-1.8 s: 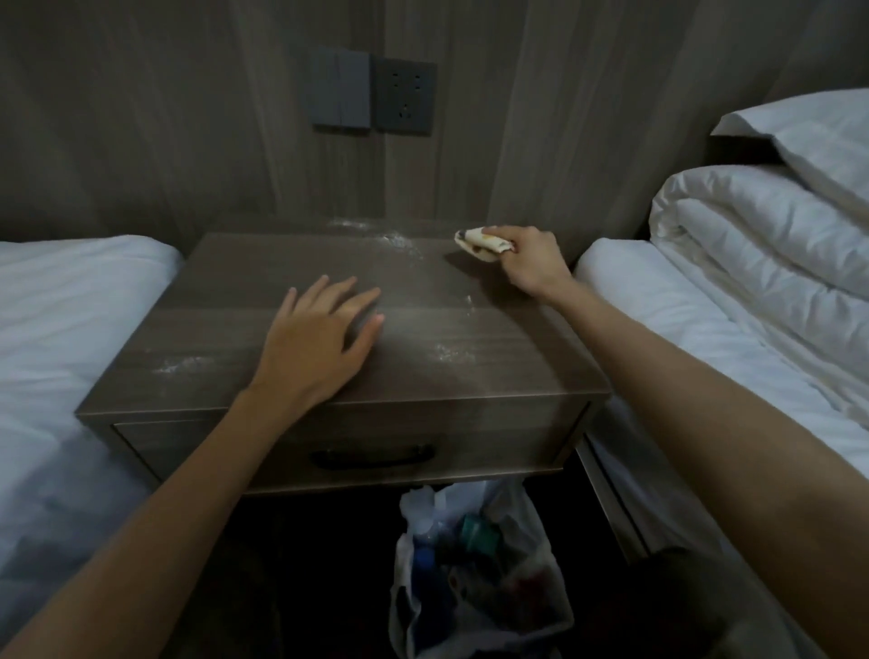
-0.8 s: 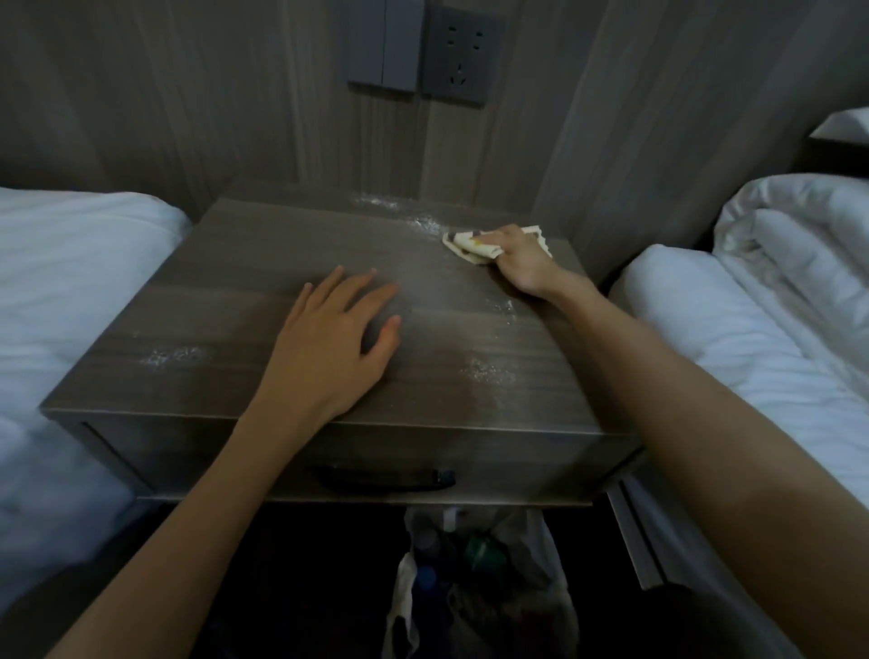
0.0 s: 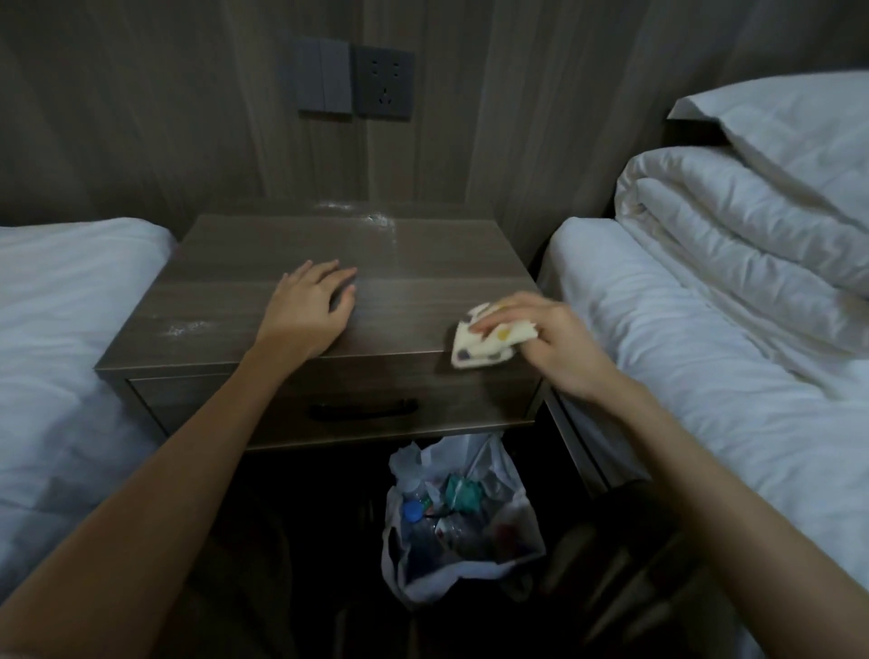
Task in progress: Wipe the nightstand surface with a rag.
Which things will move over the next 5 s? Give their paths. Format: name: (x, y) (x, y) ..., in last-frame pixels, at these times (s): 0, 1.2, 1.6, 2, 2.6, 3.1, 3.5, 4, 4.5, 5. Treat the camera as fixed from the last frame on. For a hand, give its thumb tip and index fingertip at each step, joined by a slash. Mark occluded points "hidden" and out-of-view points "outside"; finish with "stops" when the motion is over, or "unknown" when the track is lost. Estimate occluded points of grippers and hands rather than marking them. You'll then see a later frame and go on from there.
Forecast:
cream spotted rag: (492, 337) (468, 314) (460, 340) (417, 223) (389, 202) (388, 225) (406, 268) (444, 324) (462, 366) (478, 435)
left hand: (352, 286)/(353, 266) (346, 283)/(344, 253) (335, 283)/(339, 251) (296, 284)/(291, 259) (298, 273)/(291, 243) (300, 278)/(289, 253) (297, 285)/(290, 261) (295, 285)/(288, 264) (300, 283)/(300, 255) (385, 429)/(391, 400)
right hand: (525, 344)/(474, 332) (461, 339)/(442, 306) (487, 360)/(445, 308) (436, 232)/(415, 208) (403, 208)/(390, 202) (399, 225)/(378, 225) (416, 267)/(397, 267) (458, 329)/(426, 323) (487, 366)/(440, 355) (496, 439)/(464, 428)

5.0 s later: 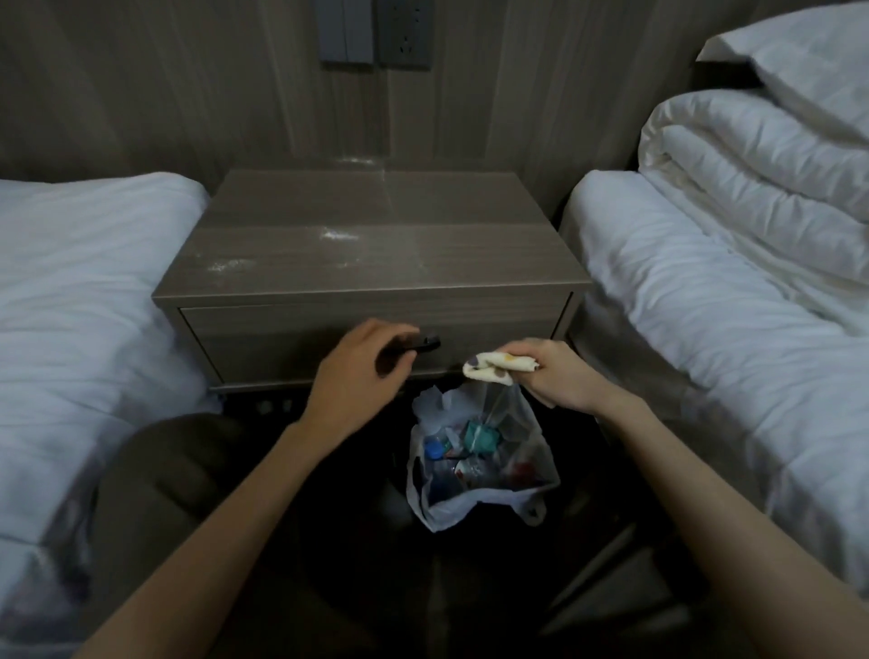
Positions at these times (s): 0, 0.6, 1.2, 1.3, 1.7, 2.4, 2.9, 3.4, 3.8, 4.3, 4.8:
cream spotted rag: (498, 365) (488, 401) (447, 407) (439, 406) (431, 403) (434, 270) (422, 156) (429, 153) (414, 155) (377, 160) (377, 218)
trash bin lined with white plastic bag: (479, 452) (478, 457) (418, 466) (405, 471) (367, 461) (382, 461) stops
left hand: (412, 354)/(417, 329) (428, 451)/(404, 412) (353, 466)/(340, 432) (337, 465)/(324, 429) (305, 452)/(295, 431) (306, 340)/(304, 304) (258, 203)/(253, 187) (253, 201)/(242, 186) (253, 192)/(247, 185) (253, 199)/(238, 186) (250, 205)/(241, 193)
right hand: (516, 369)/(485, 359) (507, 405)/(480, 394) (466, 413)/(432, 398) (458, 413)/(422, 397) (450, 409)/(414, 394) (442, 279)/(420, 250) (441, 165)/(418, 144) (440, 160)/(440, 145) (426, 157)/(418, 147) (379, 158)/(367, 163) (381, 214)/(356, 210)

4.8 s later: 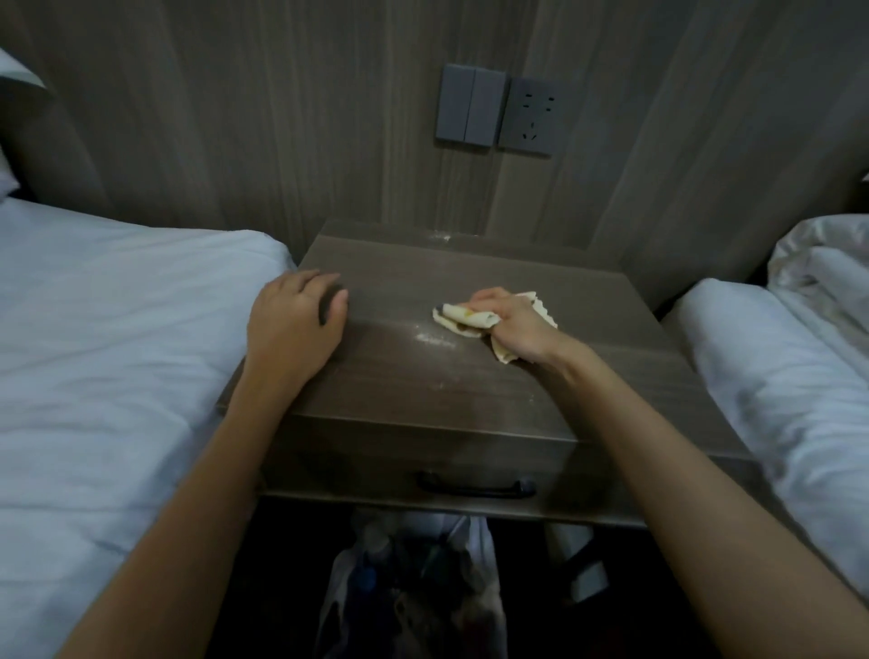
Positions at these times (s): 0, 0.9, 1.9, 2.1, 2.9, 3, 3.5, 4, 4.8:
cream spotted rag: (475, 321) (609, 364) (538, 268) (512, 243) (458, 230) (433, 227) (432, 216) (414, 232) (410, 393)
left hand: (340, 295)/(331, 276) (335, 297)/(330, 282) (340, 299)/(335, 275) (353, 302)/(345, 278) (358, 293)/(349, 270) (357, 292)/(348, 268) (354, 291)/(346, 268) (350, 288)/(344, 271) (269, 313)/(272, 298)
right hand: (481, 318)/(452, 307) (647, 387)/(597, 335) (558, 288)/(535, 251) (531, 256)/(516, 231) (462, 231)/(461, 223) (443, 228)/(437, 222) (440, 218)/(434, 206) (424, 229)/(402, 226) (405, 382)/(373, 379)

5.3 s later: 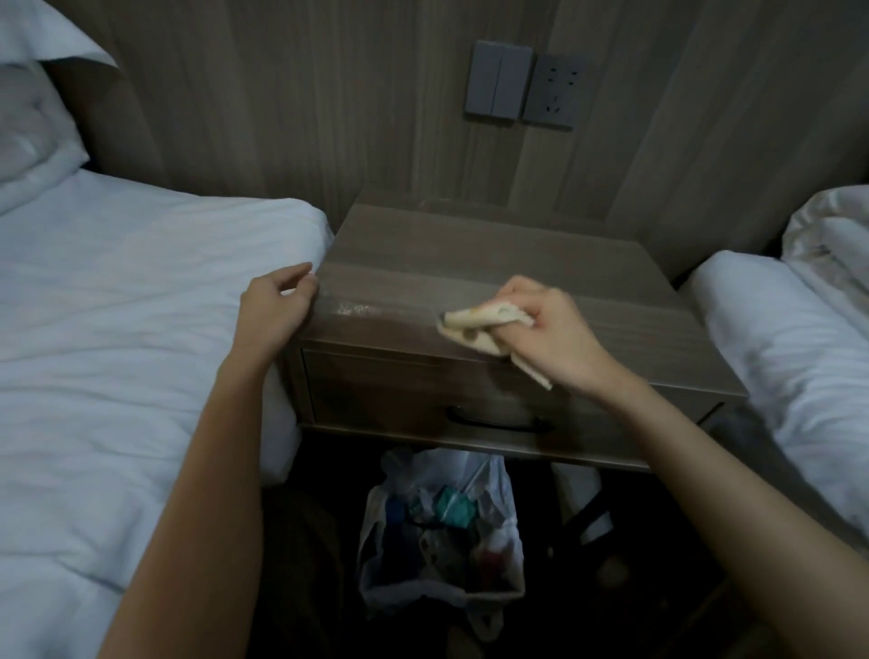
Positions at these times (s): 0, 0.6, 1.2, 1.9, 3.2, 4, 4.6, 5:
cream spotted rag: (486, 326) (483, 193) (464, 204) (381, 172) (413, 329) (358, 241) (336, 293) (400, 358)
left hand: (314, 275)/(310, 264) (331, 239)/(329, 230) (336, 222)/(332, 215) (326, 221)/(340, 229) (306, 261)/(305, 253) (280, 293)/(283, 284) (283, 294)/(282, 281) (297, 302)/(296, 289)
right hand: (493, 326)/(466, 317) (495, 196)/(482, 177) (470, 201)/(460, 196) (398, 173)/(377, 164) (431, 318)/(381, 316) (382, 238)/(345, 228) (351, 289)/(311, 284) (400, 354)/(375, 358)

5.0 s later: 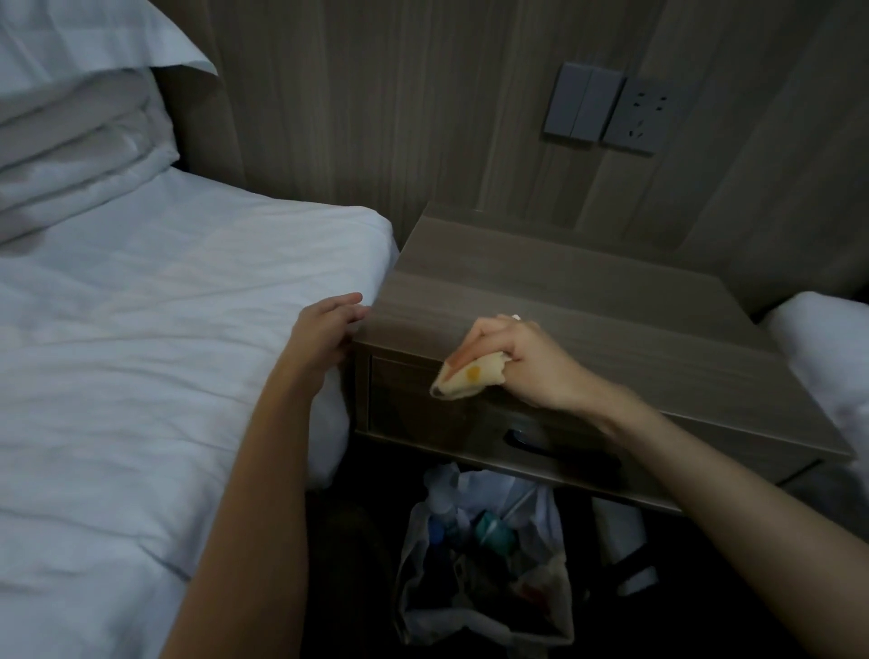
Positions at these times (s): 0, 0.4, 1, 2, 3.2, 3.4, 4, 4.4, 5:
cream spotted rag: (471, 375) (444, 287) (454, 378) (495, 316) (441, 208) (476, 215) (529, 222) (478, 211) (500, 209)
left hand: (369, 308)/(366, 295) (349, 308)/(354, 294) (355, 291)/(354, 284) (396, 273)/(389, 258) (427, 251)/(419, 229) (430, 253)/(422, 231) (432, 250)/(422, 230) (432, 248)/(422, 228) (431, 248)/(426, 235)
right hand: (471, 370)/(446, 372) (451, 285)/(428, 279) (453, 378)/(433, 375) (516, 329)/(482, 300) (459, 201)/(439, 193) (487, 210)/(473, 206) (544, 219)/(546, 215) (492, 202)/(486, 199) (513, 206)/(502, 213)

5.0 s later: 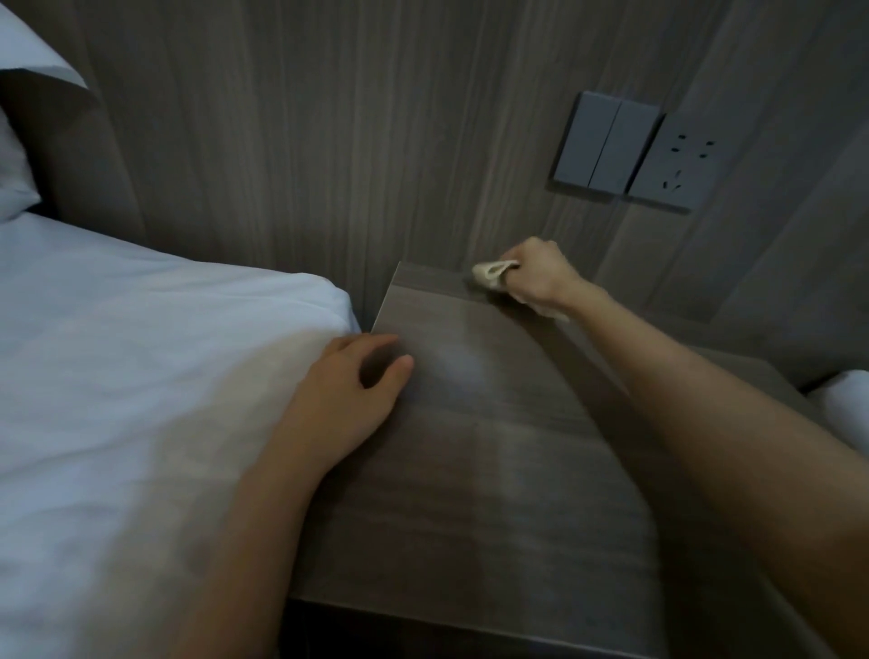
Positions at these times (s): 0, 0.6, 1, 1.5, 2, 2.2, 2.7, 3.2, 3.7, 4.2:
cream spotted rag: (496, 276) (483, 284) (512, 286) (526, 294) (458, 283) (464, 268) (465, 294) (526, 505) outside outside
left hand: (409, 353)/(399, 326) (408, 351)/(402, 326) (407, 351)/(403, 327) (406, 351)/(403, 329) (404, 350)/(400, 326) (403, 348)/(400, 324) (391, 350)/(388, 328) (372, 447)/(362, 405) (352, 625)/(332, 535) outside/(407, 603)
right hand: (513, 273)/(499, 281) (501, 284)/(488, 272) (537, 282)/(503, 270) (540, 293)/(524, 281) (469, 277)/(455, 261) (482, 266)/(460, 251) (481, 289)/(455, 279) (555, 501)/(487, 476) outside/(674, 643) outside/(648, 654)

